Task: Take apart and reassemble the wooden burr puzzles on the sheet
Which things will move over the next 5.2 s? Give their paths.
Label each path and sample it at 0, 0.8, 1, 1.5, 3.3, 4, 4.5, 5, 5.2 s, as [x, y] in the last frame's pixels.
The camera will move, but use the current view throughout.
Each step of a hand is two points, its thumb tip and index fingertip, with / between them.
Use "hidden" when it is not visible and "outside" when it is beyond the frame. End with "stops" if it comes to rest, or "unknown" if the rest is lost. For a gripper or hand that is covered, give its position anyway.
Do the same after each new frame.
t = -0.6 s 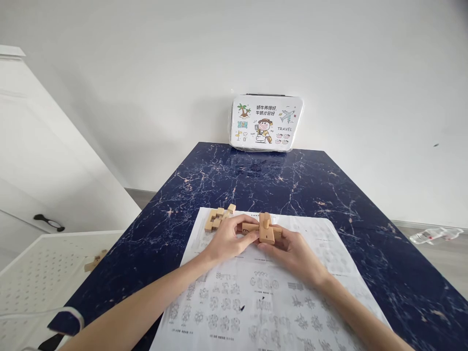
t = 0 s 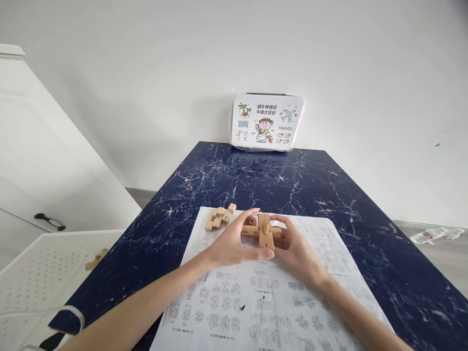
darker wooden cross burr puzzle: [265, 231] [261, 227] [261, 231] [262, 231] hidden [315, 220] stops
left hand: [273, 256]/[262, 211] [270, 244]/[263, 221] [273, 251]/[261, 236] [271, 250]/[266, 235] [265, 237]/[264, 226] [264, 237]/[266, 230] [263, 236]/[266, 232] [238, 216]/[235, 199] [237, 217]/[229, 200]
right hand: [259, 244]/[266, 220] [271, 228]/[269, 239] [272, 230]/[272, 245] [279, 229]/[265, 237] unknown

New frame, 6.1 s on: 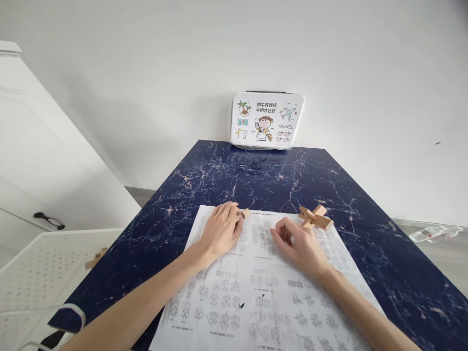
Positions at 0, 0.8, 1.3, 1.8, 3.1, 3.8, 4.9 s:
pale notched wooden block: hidden hidden hidden hidden hidden [241, 230] [242, 219]
pale notched wooden block: [245, 214] [262, 237] [262, 239] [266, 243] [274, 254] [273, 241] [272, 231]
pale notched wooden block: hidden hidden [248, 227] [251, 229] [256, 235] [248, 225] [250, 219]
left hand: [240, 219]/[242, 218] [257, 237]/[258, 233] [257, 233]/[247, 221] [261, 238]/[249, 229] [266, 250]/[261, 229] [258, 229]/[245, 223] [256, 223]/[249, 220]
right hand: [273, 230]/[281, 239] [273, 233]/[279, 241] [271, 233]/[277, 242] [270, 234]/[277, 242] [268, 238]/[262, 233] [264, 245]/[257, 231] [269, 232]/[264, 227]

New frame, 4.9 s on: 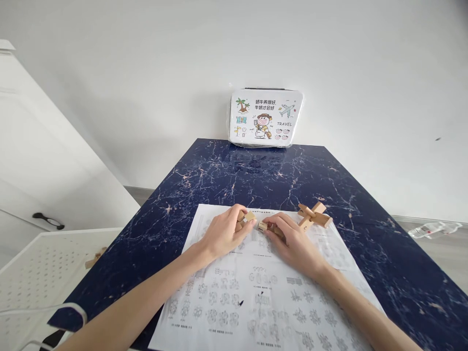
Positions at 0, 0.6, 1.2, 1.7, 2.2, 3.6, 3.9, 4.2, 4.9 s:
pale notched wooden block: [241, 217] [239, 210] [235, 213] [234, 197] [249, 208] [264, 223] [262, 231] [265, 231] [242, 199]
pale notched wooden block: [269, 229] [269, 230] [269, 227] [269, 223] [270, 210] [262, 222] [262, 225] [263, 223] [241, 198]
pale notched wooden block: [249, 217] [247, 228] [247, 228] [247, 228] [247, 228] hidden hidden hidden [251, 231]
left hand: [255, 221]/[248, 219] [245, 208]/[249, 205] [238, 195]/[250, 208] [236, 194]/[245, 202] [257, 214]/[249, 198] [264, 234]/[264, 219] [261, 224]/[265, 221] [274, 252]/[267, 218] [253, 207]/[243, 195]
right hand: [268, 230]/[263, 225] [266, 232]/[262, 228] [267, 230]/[264, 228] [267, 225]/[263, 221] [277, 216]/[262, 206] [271, 217]/[268, 241] [270, 218]/[271, 250] [272, 215]/[276, 252] [255, 244]/[249, 236]

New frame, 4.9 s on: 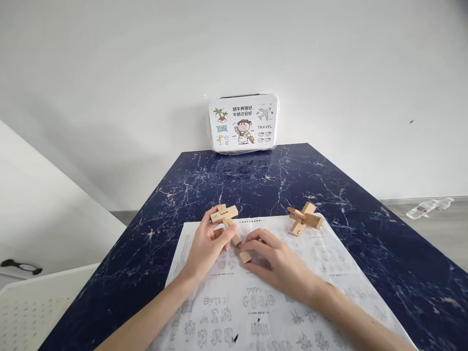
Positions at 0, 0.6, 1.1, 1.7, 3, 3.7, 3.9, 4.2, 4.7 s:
pale notched wooden block: [224, 215] [241, 232] [252, 251] [249, 248] [279, 212] stops
pale notched wooden block: [223, 214] [239, 227] [250, 246] [244, 246] [279, 212] stops
pale notched wooden block: [241, 250] [257, 239] [254, 255] [249, 248] [279, 212] stops
left hand: [237, 223]/[228, 210] [253, 251]/[240, 216] [264, 281]/[259, 235] [262, 272]/[256, 231] [242, 245]/[228, 250] [237, 259]/[220, 258] [237, 259]/[220, 259] stops
right hand: [247, 264]/[239, 255] [259, 240]/[253, 229] [257, 256]/[255, 238] [258, 236]/[258, 257] [260, 230]/[262, 237] [264, 232]/[283, 244] [261, 239]/[286, 246] [257, 246]/[287, 252] [245, 265]/[281, 266]

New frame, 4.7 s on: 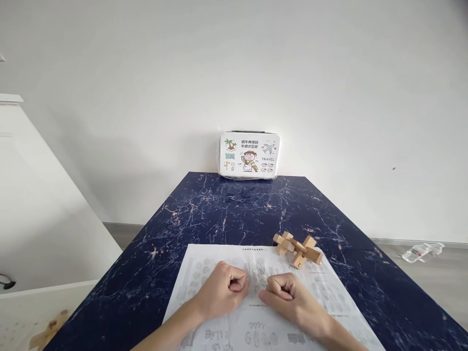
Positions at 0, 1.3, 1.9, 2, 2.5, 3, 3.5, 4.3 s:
darker wooden cross burr puzzle: [305, 253] [305, 253] [305, 253] [305, 253] [305, 253] [308, 249] [307, 251] [256, 280]
left hand: [245, 289]/[228, 287] [237, 310]/[227, 307] [237, 309]/[230, 308] [237, 307]/[230, 307] [237, 300]/[231, 306] [233, 294]/[229, 302] [235, 292]/[229, 303] [257, 286]/[254, 269]
right hand: [255, 293]/[289, 299] [278, 266]/[302, 292] [299, 250]/[320, 276] [303, 247]/[317, 269] [303, 244]/[303, 228] [310, 240]/[304, 230] [311, 238]/[306, 237] [266, 270]/[255, 264]

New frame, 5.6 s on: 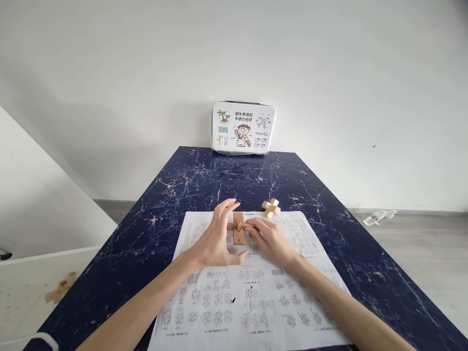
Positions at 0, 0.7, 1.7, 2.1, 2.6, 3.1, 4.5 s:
darker wooden cross burr puzzle: [238, 227] [238, 226] [239, 230] [238, 228] [239, 227] [240, 225] [268, 218]
darker notched wooden slat: hidden hidden hidden [220, 203] [215, 209] [215, 210] [216, 214]
darker notched wooden slat: hidden hidden hidden [227, 227] [229, 227] [230, 227] [214, 199]
left hand: [245, 252]/[241, 204] [246, 244]/[239, 203] [243, 250]/[242, 210] [228, 211]/[215, 191] [226, 218]/[213, 200] [221, 207]/[223, 205] [211, 199]/[208, 215]
right hand: [249, 227]/[244, 229] [250, 227]/[245, 230] [250, 233]/[247, 225] [248, 232]/[244, 229] [249, 227]/[247, 235] [249, 224]/[249, 233] [262, 210]/[264, 225]

